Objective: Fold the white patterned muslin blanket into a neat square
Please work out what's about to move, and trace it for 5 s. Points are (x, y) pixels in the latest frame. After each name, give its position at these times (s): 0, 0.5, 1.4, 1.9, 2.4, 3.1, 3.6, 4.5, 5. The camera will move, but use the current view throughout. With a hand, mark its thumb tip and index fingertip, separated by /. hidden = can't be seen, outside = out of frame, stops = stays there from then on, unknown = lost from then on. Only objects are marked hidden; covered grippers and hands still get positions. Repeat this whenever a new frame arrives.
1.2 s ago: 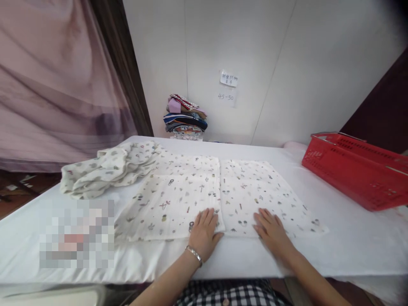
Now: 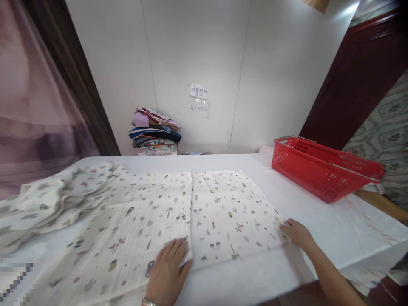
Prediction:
white patterned muslin blanket: (182, 217) (186, 214) (186, 215) (183, 215) (184, 215) (186, 219) (186, 216) (180, 223) (178, 225)
left hand: (187, 260)/(187, 245) (214, 236)/(215, 224) (224, 220)/(221, 207) (224, 221)/(221, 208) (224, 222)/(222, 208) (209, 209)/(208, 198) (190, 240)/(184, 234) (185, 278)/(184, 263) (188, 267)/(186, 267)
right hand: (283, 225)/(284, 227) (283, 217)/(281, 211) (260, 184)/(256, 185) (243, 173)/(243, 174) (242, 171)/(243, 172) (247, 169)/(250, 170) (232, 169)/(231, 170) (194, 175)/(194, 177) (194, 179)/(193, 177)

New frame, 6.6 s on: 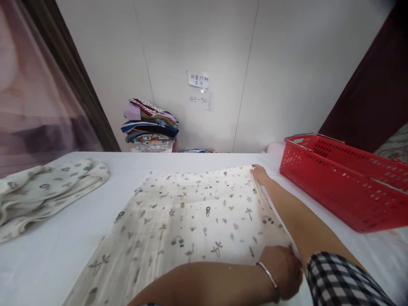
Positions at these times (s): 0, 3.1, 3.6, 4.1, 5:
white patterned muslin blanket: (191, 228) (191, 236) (197, 232) (186, 236) (181, 239)
right hand: (251, 173)/(250, 167) (233, 188)/(231, 180) (255, 183)/(258, 181) (279, 233)/(283, 227) (295, 264)/(298, 265)

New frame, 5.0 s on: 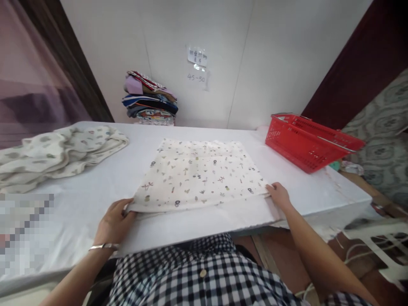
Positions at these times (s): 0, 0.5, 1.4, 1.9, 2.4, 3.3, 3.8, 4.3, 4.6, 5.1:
white patterned muslin blanket: (200, 173) (198, 172) (209, 177) (212, 178) (204, 178) (203, 174) (200, 177) (197, 180) (202, 176) (205, 176)
left hand: (132, 210)/(133, 201) (130, 204)/(128, 199) (126, 219)/(134, 202) (123, 233)/(138, 214) (138, 179)/(139, 183) (158, 143)/(156, 148) unknown

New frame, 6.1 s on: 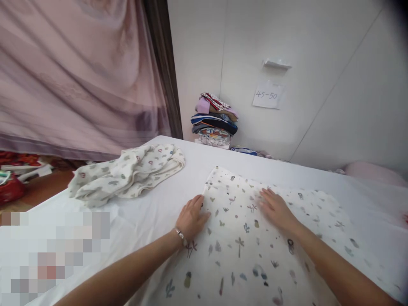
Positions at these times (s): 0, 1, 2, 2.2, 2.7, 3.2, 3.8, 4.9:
white patterned muslin blanket: (268, 238) (247, 227) (263, 236) (262, 246) (256, 241) (257, 237) (253, 232) (252, 230)
left hand: (207, 214)/(204, 198) (201, 215)/(200, 209) (198, 216)/(196, 207) (198, 214)/(195, 206) stops
right hand: (262, 202)/(258, 192) (217, 163)/(221, 162) (218, 186)/(220, 177) (238, 192)/(240, 180) (269, 185)/(267, 180) (270, 181)/(274, 184) (304, 192)/(307, 186) outside

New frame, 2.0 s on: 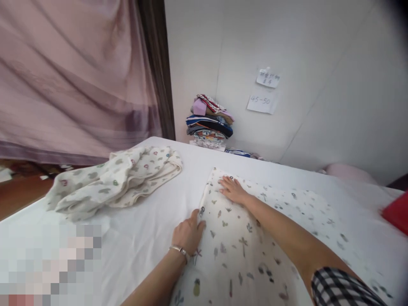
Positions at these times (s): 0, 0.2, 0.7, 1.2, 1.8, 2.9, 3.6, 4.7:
white patterned muslin blanket: (268, 238) (267, 248) (260, 243) (260, 239) (256, 234) (254, 232) (273, 260) (291, 269)
right hand: (220, 189)/(220, 180) (240, 194)/(240, 183) (268, 186)/(266, 182) (269, 183)/(271, 185) (299, 192)/(301, 186) outside outside outside

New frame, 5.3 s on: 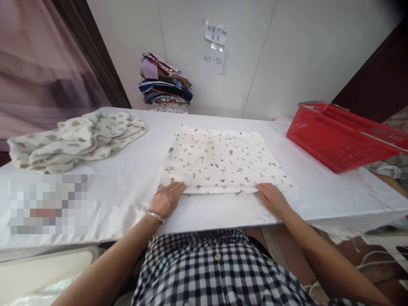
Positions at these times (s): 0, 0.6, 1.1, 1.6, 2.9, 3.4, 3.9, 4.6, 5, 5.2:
white patterned muslin blanket: (222, 159) (224, 163) (223, 166) (224, 165) (225, 168) (218, 165) (214, 166) stops
left hand: (176, 192)/(186, 188) (152, 199)/(161, 188) (142, 203)/(154, 193) (135, 206)/(151, 194) (173, 140)/(170, 141) (172, 138)/(170, 141) (173, 137)/(169, 140) (192, 136)/(184, 132) unknown
right hand: (261, 193)/(254, 188) (282, 196)/(275, 188) (291, 200)/(282, 193) (282, 195)/(274, 188) (202, 157)/(204, 150) (196, 157)/(197, 150) (230, 145)/(233, 142) (236, 137)/(241, 134) (233, 136)/(237, 133) (241, 141)/(246, 137)

